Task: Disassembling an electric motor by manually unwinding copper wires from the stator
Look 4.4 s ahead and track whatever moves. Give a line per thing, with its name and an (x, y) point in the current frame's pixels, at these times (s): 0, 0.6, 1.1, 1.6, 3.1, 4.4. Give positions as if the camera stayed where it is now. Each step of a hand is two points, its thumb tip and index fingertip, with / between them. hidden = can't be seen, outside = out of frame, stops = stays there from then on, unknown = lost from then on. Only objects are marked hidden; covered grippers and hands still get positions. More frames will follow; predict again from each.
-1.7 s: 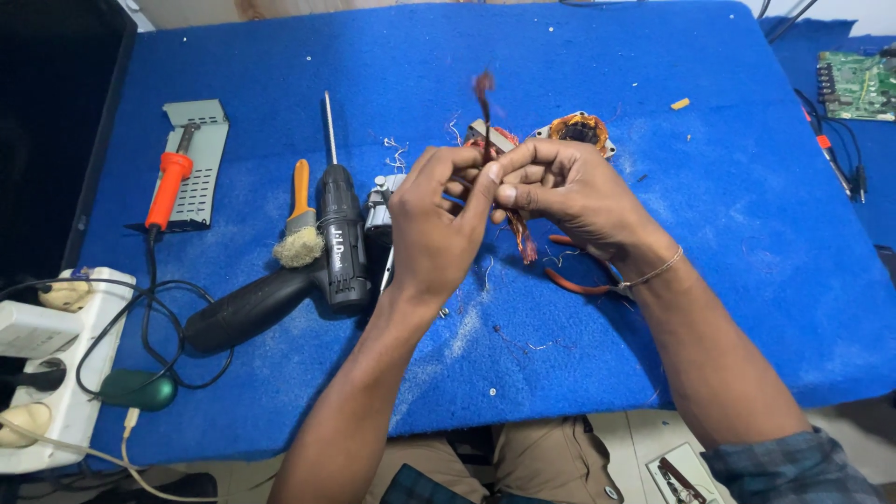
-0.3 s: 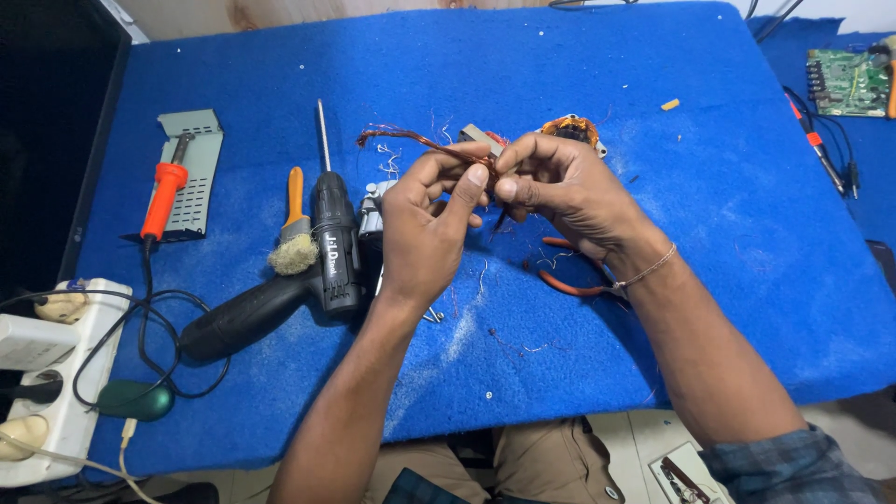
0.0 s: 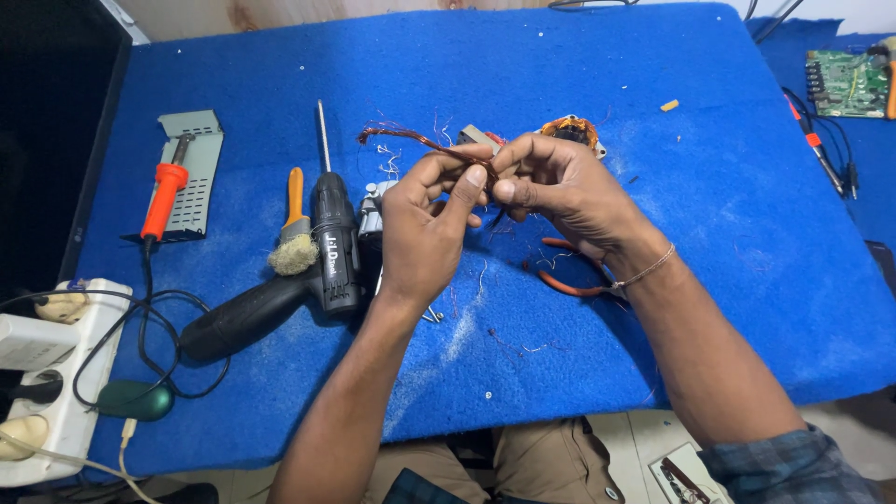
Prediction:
left hand: (481, 168)/(487, 149) (480, 166)/(486, 146) (490, 184)/(500, 183) (494, 182)/(493, 169) (483, 171)/(486, 180) (480, 163)/(487, 158)
right hand: (491, 190)/(488, 168) (489, 195)/(491, 171) (497, 165)/(494, 150) (502, 165)/(506, 153) (498, 167)/(497, 176) (498, 178)/(486, 194)

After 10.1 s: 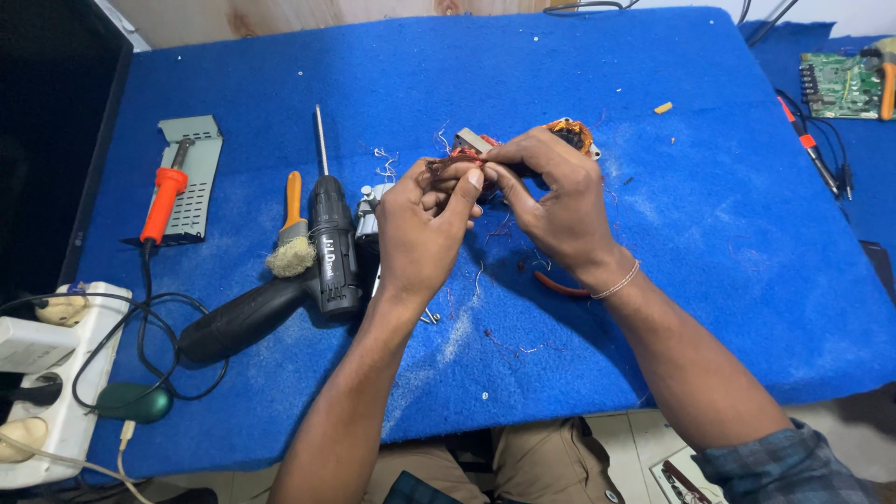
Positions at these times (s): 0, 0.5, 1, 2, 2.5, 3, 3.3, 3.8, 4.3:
bundle of copper wire strands: (480, 162) (481, 163) (479, 164) (484, 164) (484, 163) (486, 161) (486, 160) (496, 151) (489, 161)
right hand: (487, 159)/(481, 158) (487, 164)/(487, 158) (480, 171)/(478, 147) (491, 165)/(488, 156) (492, 163)/(490, 154) (491, 161)/(497, 147) (491, 157)/(491, 156) (500, 152)/(504, 152) (491, 160)/(503, 151)

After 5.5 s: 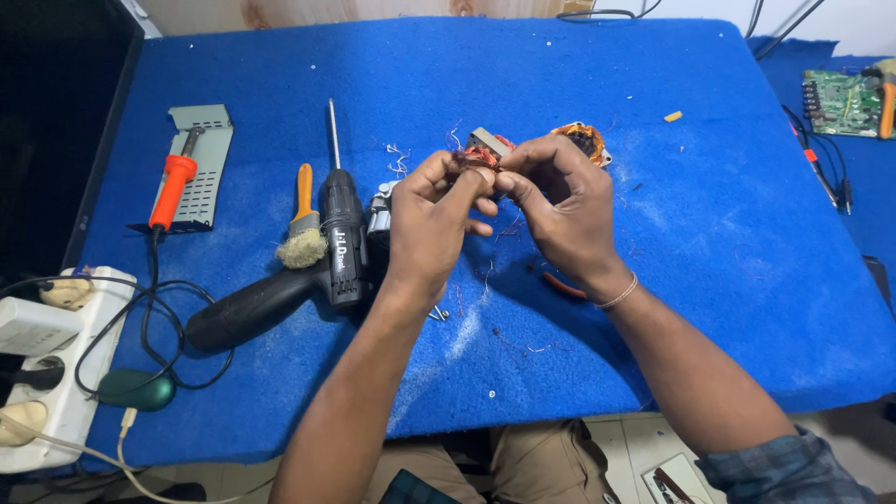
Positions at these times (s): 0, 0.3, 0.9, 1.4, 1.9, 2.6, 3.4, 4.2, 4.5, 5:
right hand: (499, 171)/(508, 160) (502, 169)/(500, 161) (510, 161)/(505, 153) (504, 166)/(501, 153) (504, 166)/(498, 155) (500, 168)/(493, 167) (504, 172)/(496, 170) (505, 168)/(498, 165) (497, 173)/(495, 169) (499, 175)/(494, 172)

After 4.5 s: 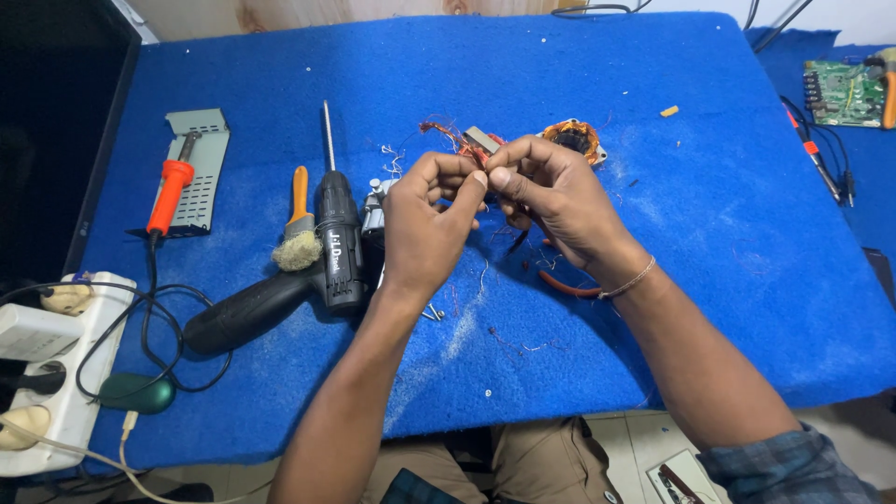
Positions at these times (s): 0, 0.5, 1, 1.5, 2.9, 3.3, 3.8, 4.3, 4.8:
right hand: (488, 172)/(487, 168) (490, 174)/(486, 172) (492, 181)/(483, 180) (499, 167)/(490, 176) (495, 174)/(488, 177) (492, 175)/(489, 168) (497, 168)/(494, 162) (504, 156)/(493, 161) (498, 163)/(491, 173)

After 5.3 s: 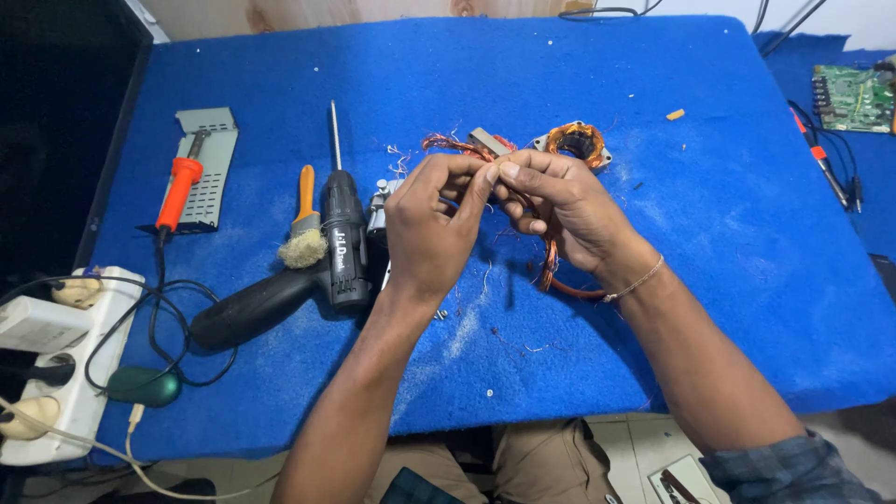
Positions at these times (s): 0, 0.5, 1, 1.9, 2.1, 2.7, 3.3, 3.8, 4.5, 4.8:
left hand: (491, 166)/(487, 170) (489, 166)/(488, 164) (478, 166)/(483, 172) (483, 163)/(485, 172) (485, 163)/(486, 173) (491, 172)/(493, 183) (477, 163)/(484, 172) (487, 164)/(487, 158) (472, 176)/(477, 176) (478, 170)/(487, 163)
right hand: (502, 165)/(490, 172) (502, 168)/(491, 176) (494, 172)/(492, 176) (501, 173)/(491, 176) (498, 177)/(494, 178) (503, 178)/(503, 180) (520, 160)/(513, 173) (507, 169)/(506, 182) (497, 176)/(499, 178) (502, 169)/(502, 169)

